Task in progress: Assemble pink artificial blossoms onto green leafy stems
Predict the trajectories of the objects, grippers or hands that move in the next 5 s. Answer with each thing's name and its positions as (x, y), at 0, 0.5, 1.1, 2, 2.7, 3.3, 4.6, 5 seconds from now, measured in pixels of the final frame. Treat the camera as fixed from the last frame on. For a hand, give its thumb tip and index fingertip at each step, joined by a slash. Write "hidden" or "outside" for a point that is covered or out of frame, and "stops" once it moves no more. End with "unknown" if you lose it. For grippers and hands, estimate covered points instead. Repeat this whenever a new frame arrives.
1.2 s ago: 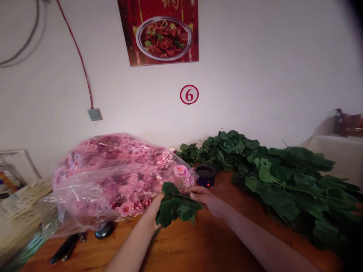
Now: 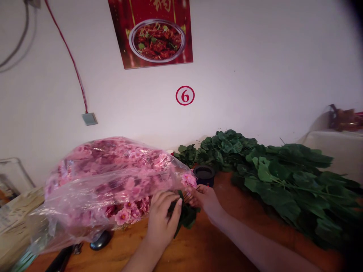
green leafy stem: (184, 212) (180, 208) (181, 213) (173, 211) (166, 214) (174, 220) (179, 222) (176, 223)
left hand: (179, 203)/(181, 200) (186, 208)/(193, 204) (178, 211)/(184, 201) (175, 194)/(172, 198) (169, 193)/(166, 197) (179, 200)/(178, 202) (182, 212)/(182, 203) (181, 211)/(181, 204)
right hand: (188, 187)/(192, 193) (188, 188)/(192, 194) (186, 194)/(187, 197) (186, 199)/(185, 185) (184, 219)/(180, 217) (180, 218)/(181, 215) (186, 206)/(183, 211) (185, 208)/(185, 212)

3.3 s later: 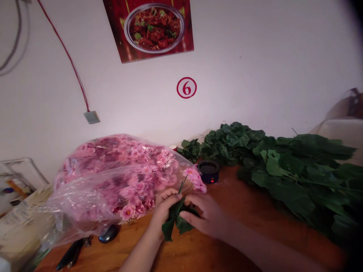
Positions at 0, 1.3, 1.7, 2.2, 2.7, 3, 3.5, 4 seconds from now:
green leafy stem: (178, 216) (182, 218) (180, 219) (177, 220) (183, 221) (183, 221) (182, 224) (185, 224)
pink blossom sprig: (194, 178) (198, 179) (195, 180) (192, 180) (190, 181) (191, 182) (190, 185) (189, 182)
left hand: (182, 196)/(181, 199) (185, 209)/(185, 199) (185, 207)/(184, 200) (184, 200)/(182, 201) (185, 198)/(186, 203) (184, 198)/(186, 203) (186, 197)/(185, 201) (187, 201)/(187, 204)
right hand: (183, 215)/(185, 211) (189, 202)/(186, 207) (188, 204)/(188, 209) (191, 210)/(193, 215) (184, 202)/(191, 210) (187, 205)/(192, 212) (192, 212)/(195, 215) (190, 199)/(189, 198)

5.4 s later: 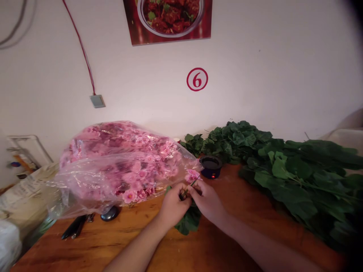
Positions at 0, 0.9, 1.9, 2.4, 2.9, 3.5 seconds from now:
green leafy stem: (188, 215) (189, 215) (187, 215) hidden hidden (183, 207)
pink blossom sprig: hidden (130, 196) (130, 196) (129, 199) (162, 185) (187, 178)

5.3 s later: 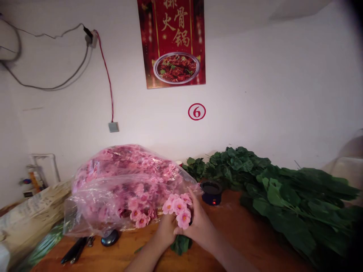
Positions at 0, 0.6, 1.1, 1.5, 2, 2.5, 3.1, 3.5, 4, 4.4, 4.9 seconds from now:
green leafy stem: (181, 240) (182, 242) (181, 243) (183, 247) (183, 244) (184, 242) (184, 242) (184, 243) (184, 243) (183, 238) (181, 234)
pink blossom sprig: hidden (181, 208) (182, 210) (183, 213) (183, 215) (185, 213) (219, 183) (218, 185) (218, 184) (222, 187) (213, 188)
left hand: (190, 227)/(192, 216) (191, 223)/(192, 214) (193, 226)/(194, 213) (191, 225)/(198, 220) (190, 222)/(194, 216) (195, 224)/(194, 224) (194, 230)/(188, 229) (194, 230)/(189, 230) (193, 229)/(189, 229) (189, 223)/(185, 224) (187, 219)/(181, 221)

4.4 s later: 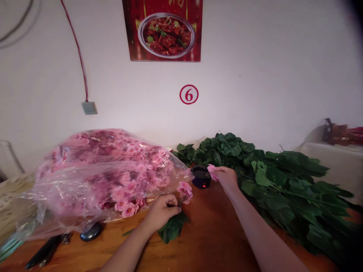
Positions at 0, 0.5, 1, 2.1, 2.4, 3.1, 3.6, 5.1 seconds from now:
pink blossom sprig: (213, 172) (204, 173) (187, 188) (190, 193) (189, 195) (186, 198) (189, 194) (189, 208)
left hand: (180, 210)/(175, 211) (178, 205)/(171, 208) (176, 206)/(171, 207) (180, 206)/(173, 207) (181, 207)/(173, 208) (181, 210)/(173, 211) (180, 204)/(177, 200) (176, 205)/(179, 204)
right hand: (209, 166)/(212, 174) (205, 173)/(205, 177) (188, 189)/(189, 191) (185, 205)/(184, 188) (186, 201)/(182, 189) (185, 204)/(179, 193) (186, 203)/(180, 190) (189, 220)/(187, 217)

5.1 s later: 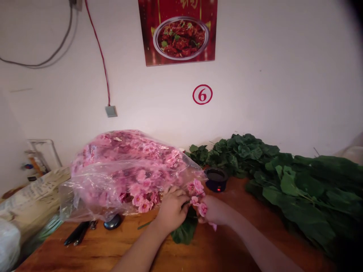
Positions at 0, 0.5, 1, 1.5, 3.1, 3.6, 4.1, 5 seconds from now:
green leafy stem: (185, 225) (185, 223) (184, 223) (186, 221) hidden (176, 204) (180, 224) (180, 226)
pink blossom sprig: (196, 187) (192, 181) (191, 181) (194, 184) hidden (194, 192) hidden hidden
pink blossom sprig: (202, 209) (209, 216) (207, 221) (208, 221) hidden (205, 216) (205, 222) (205, 222)
pink blossom sprig: (142, 202) (142, 202) (142, 202) (142, 202) (142, 202) (139, 203) (186, 196) (194, 190)
right hand: (203, 222)/(201, 218) (194, 199)/(194, 197) (200, 204)/(191, 196) (202, 204)/(191, 195) (154, 224)/(144, 221) (143, 221)/(137, 224) (193, 180)/(187, 181) (193, 189)/(190, 184)

